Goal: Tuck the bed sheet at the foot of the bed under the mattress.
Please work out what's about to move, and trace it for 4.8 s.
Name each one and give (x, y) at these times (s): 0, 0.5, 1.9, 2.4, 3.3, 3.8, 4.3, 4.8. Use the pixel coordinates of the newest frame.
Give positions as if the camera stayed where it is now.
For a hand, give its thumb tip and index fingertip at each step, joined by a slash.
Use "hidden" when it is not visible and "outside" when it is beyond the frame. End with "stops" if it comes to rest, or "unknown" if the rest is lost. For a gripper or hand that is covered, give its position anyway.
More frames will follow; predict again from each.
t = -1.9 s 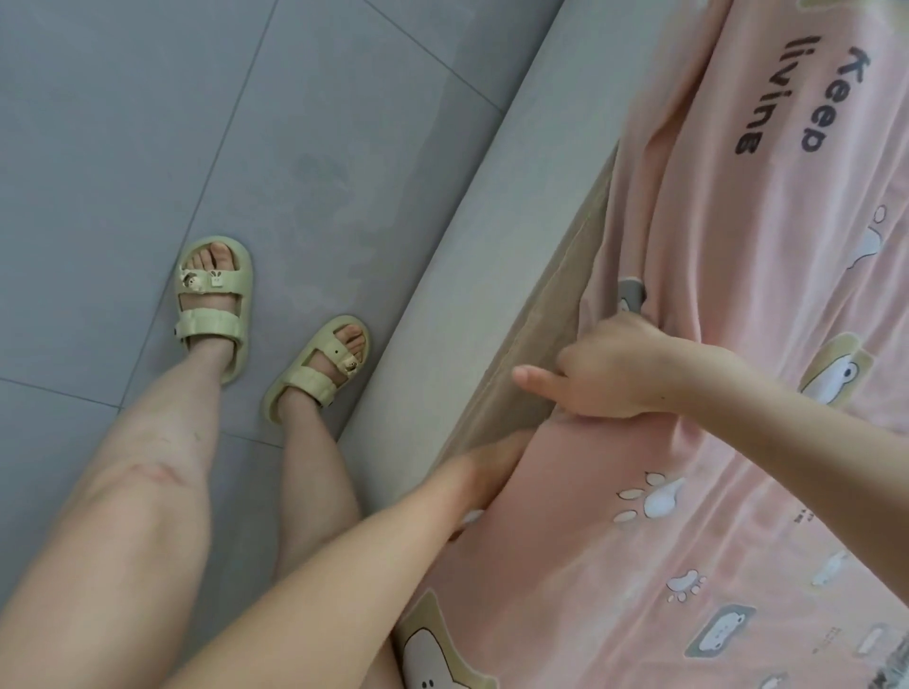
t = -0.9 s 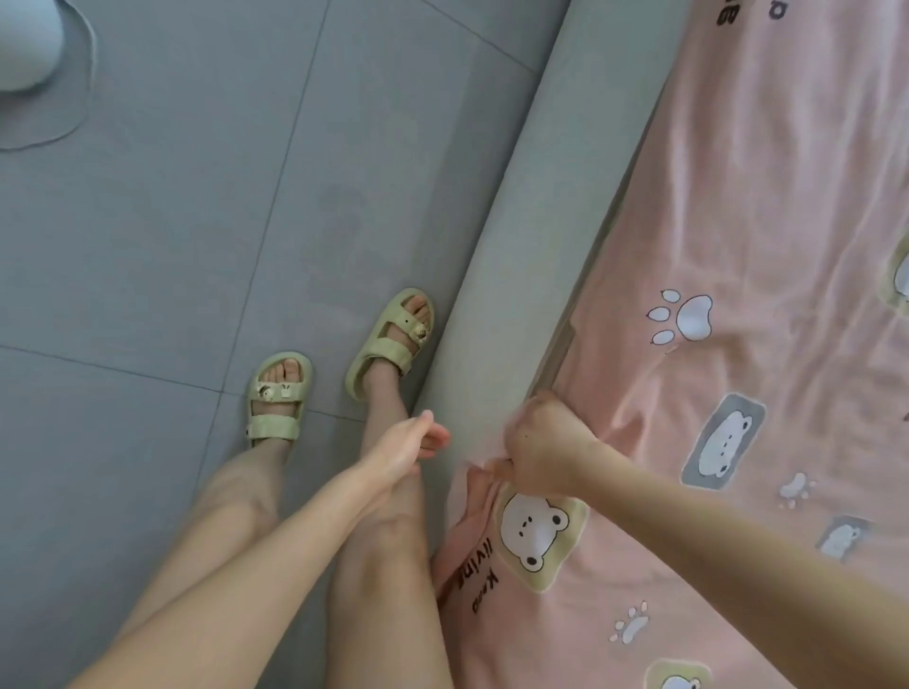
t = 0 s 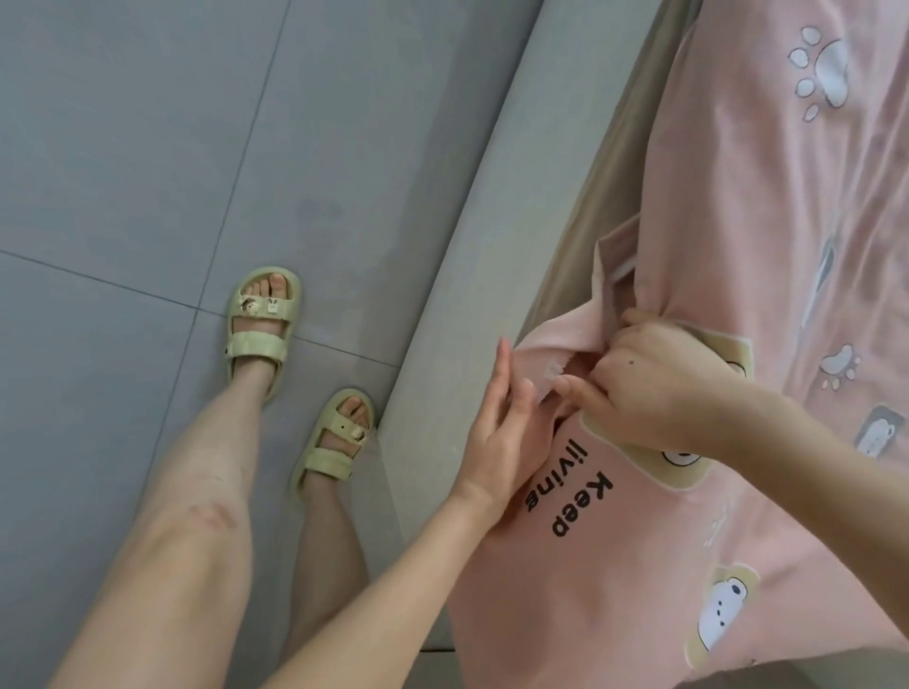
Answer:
pink bear-print bed sheet: (739, 313) (739, 309) (688, 382) (689, 409) outside outside outside outside
left hand: (543, 378)/(524, 334) (557, 369)/(577, 338) (446, 483)/(475, 491) (471, 486)/(495, 514) outside outside outside outside
right hand: (560, 371)/(600, 395) (565, 366)/(595, 390) (538, 441)/(528, 422) (472, 456)/(509, 459) outside outside outside outside

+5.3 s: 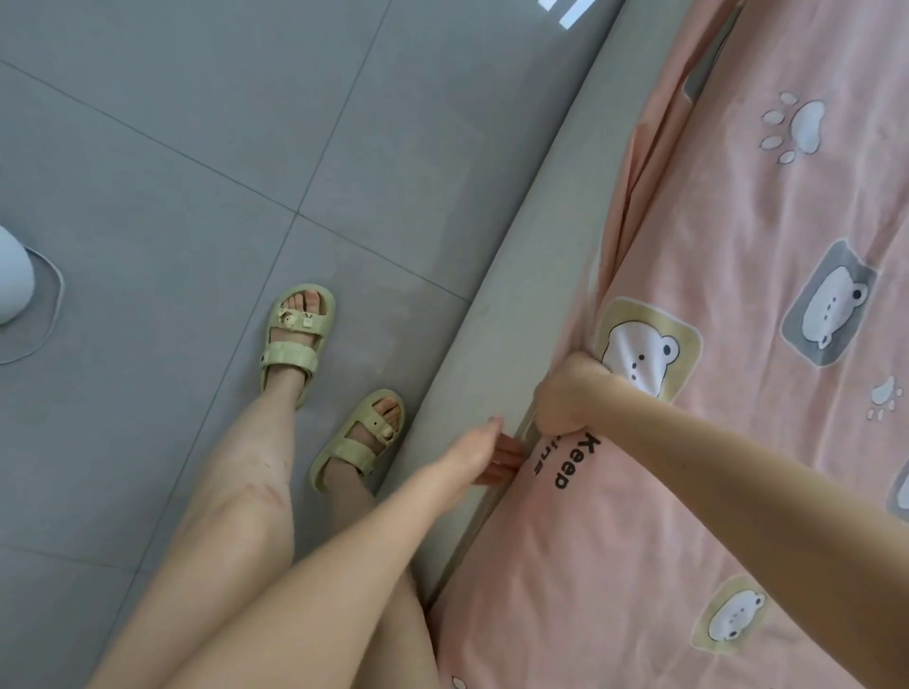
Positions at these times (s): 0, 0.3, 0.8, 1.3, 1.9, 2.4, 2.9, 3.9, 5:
pink bear-print bed sheet: (731, 384) (829, 282) (854, 142) (824, 168) (824, 191) (809, 192) (824, 206) (834, 228) (850, 249)
left hand: (500, 414)/(521, 450) (507, 316)/(524, 320) (623, 202)/(610, 200) (659, 206)/(660, 209) (659, 196)/(653, 201) (640, 184)/(628, 202) (653, 192)/(649, 195) (690, 163)/(712, 216) outside/(796, 5)
right hand: (540, 404)/(554, 414) (630, 255)/(603, 259) (673, 124)/(643, 105) (720, 119)/(714, 133) (712, 110)/(713, 103) (696, 114)/(683, 139) (681, 144)/(676, 166) (706, 95)/(722, 128) outside

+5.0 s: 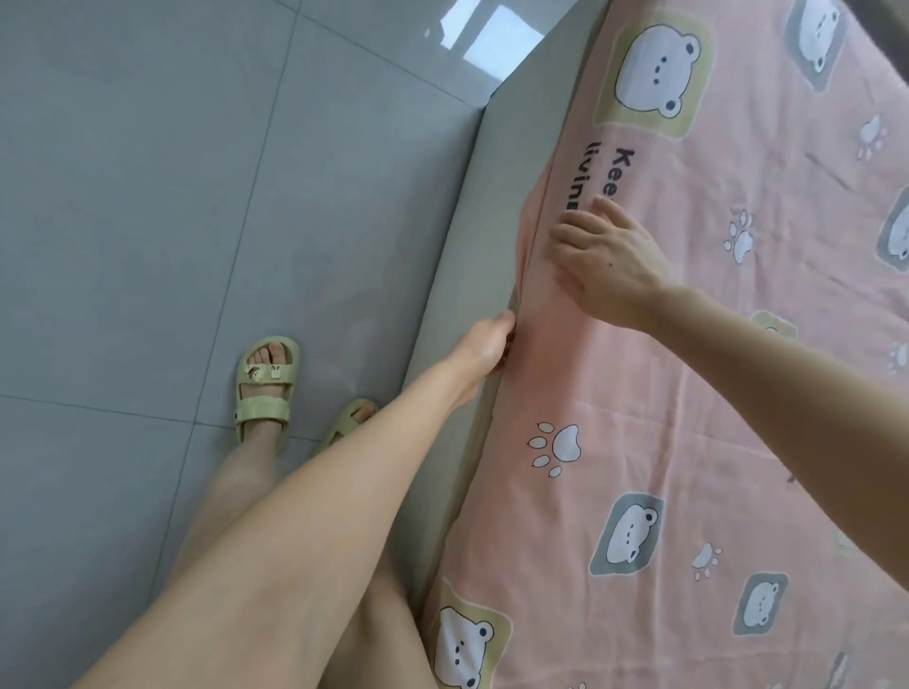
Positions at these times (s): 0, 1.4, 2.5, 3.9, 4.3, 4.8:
pink bear-print bed sheet: (682, 391) (697, 338) (771, 352) (771, 352) (765, 314) (785, 287)
left hand: (512, 315)/(533, 336) (547, 135)/(574, 168) outside outside (770, 83)/(722, 85) (824, 64)/(833, 70)
right hand: (559, 263)/(563, 261) (596, 142)/(577, 158) outside outside/(900, 75) (838, 97)/(816, 127) (846, 91)/(822, 126)

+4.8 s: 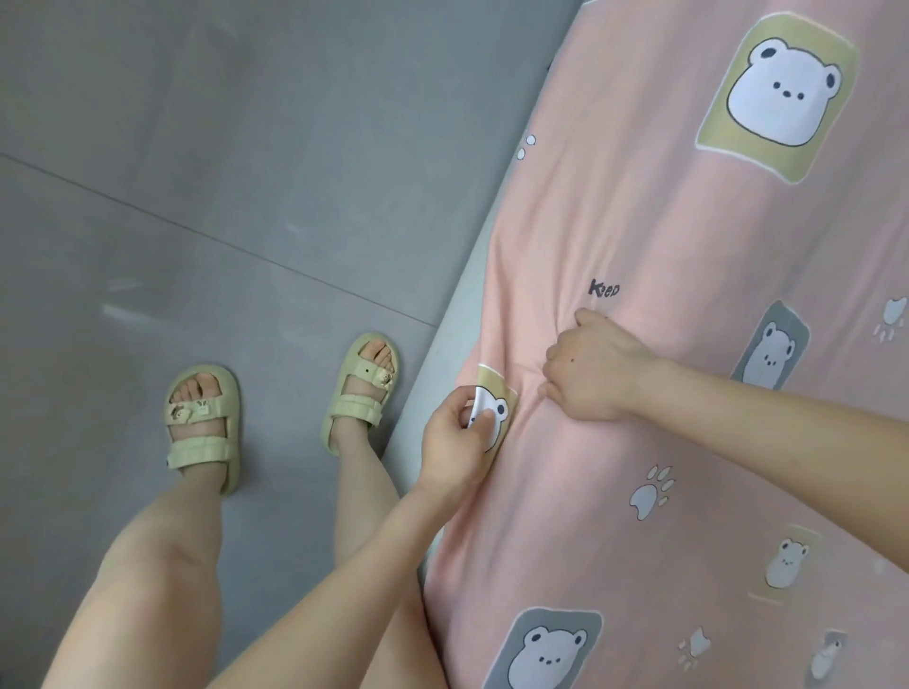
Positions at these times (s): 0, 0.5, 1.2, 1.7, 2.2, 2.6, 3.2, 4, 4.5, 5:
pink bear-print bed sheet: (696, 334) (738, 336) (717, 407) (703, 426) (688, 450) (905, 310) outside outside outside outside
left hand: (489, 415)/(501, 404) (611, 421)/(637, 439) (482, 444)/(512, 480) (455, 481)/(499, 545) (449, 487)/(482, 541) (512, 283)/(528, 306) (620, 145)/(604, 164) outside/(808, 10) outside outside
right hand: (532, 379)/(553, 371) (601, 393)/(606, 409) (577, 339)/(591, 357) (547, 344)/(601, 358) (546, 350)/(577, 366) (670, 263)/(661, 273) (676, 83)/(678, 97) (761, 62)/(781, 99) (766, 52)/(759, 95) outside/(792, 12)

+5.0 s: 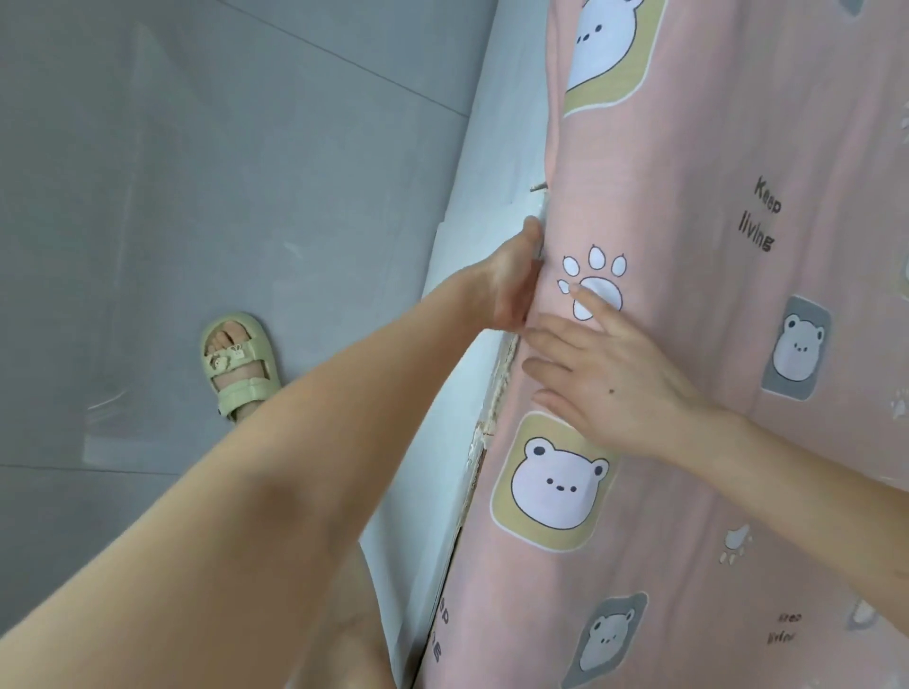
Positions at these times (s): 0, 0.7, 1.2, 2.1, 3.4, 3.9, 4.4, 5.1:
pink bear-print bed sheet: (710, 348) (825, 82) outside outside outside outside outside outside
left hand: (537, 223)/(586, 280) (533, 26)/(569, 59) outside outside outside outside outside outside
right hand: (535, 383)/(551, 369) (586, 135)/(582, 150) (583, 47)/(592, 77) (589, 50)/(592, 74) outside outside outside outside

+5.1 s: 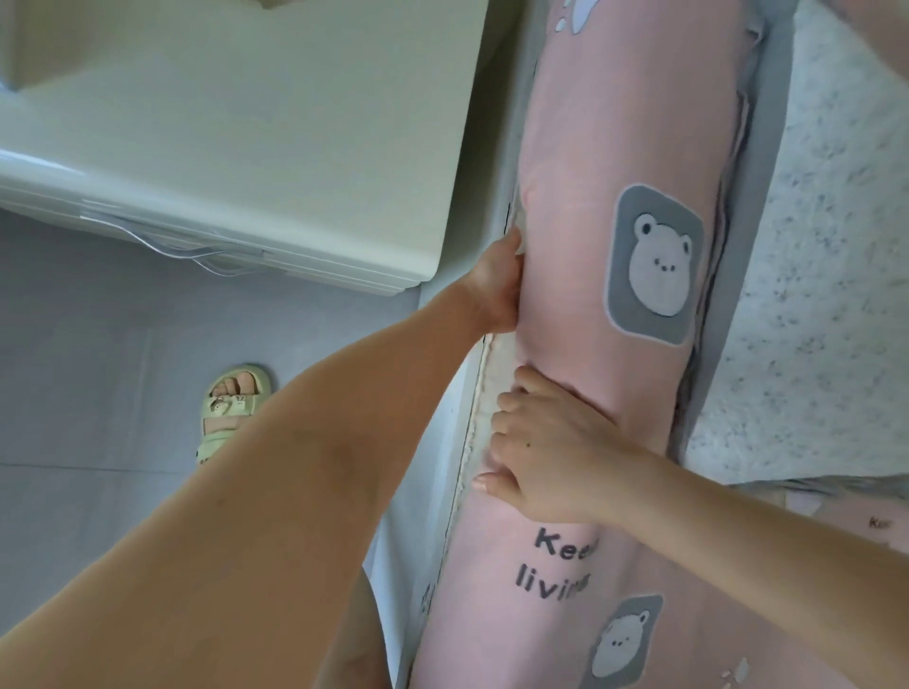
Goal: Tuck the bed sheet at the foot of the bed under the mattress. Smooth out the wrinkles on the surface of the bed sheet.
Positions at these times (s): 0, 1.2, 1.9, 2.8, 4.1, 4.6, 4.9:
pink bear-print bed sheet: (611, 398) (583, 402) (584, 458) outside outside outside outside
left hand: (523, 222)/(575, 252) (500, 151)/(519, 159) (530, 95)/(521, 89) outside outside outside outside
right hand: (466, 468)/(516, 453) (474, 337)/(515, 325) (429, 376)/(441, 377) outside outside outside outside

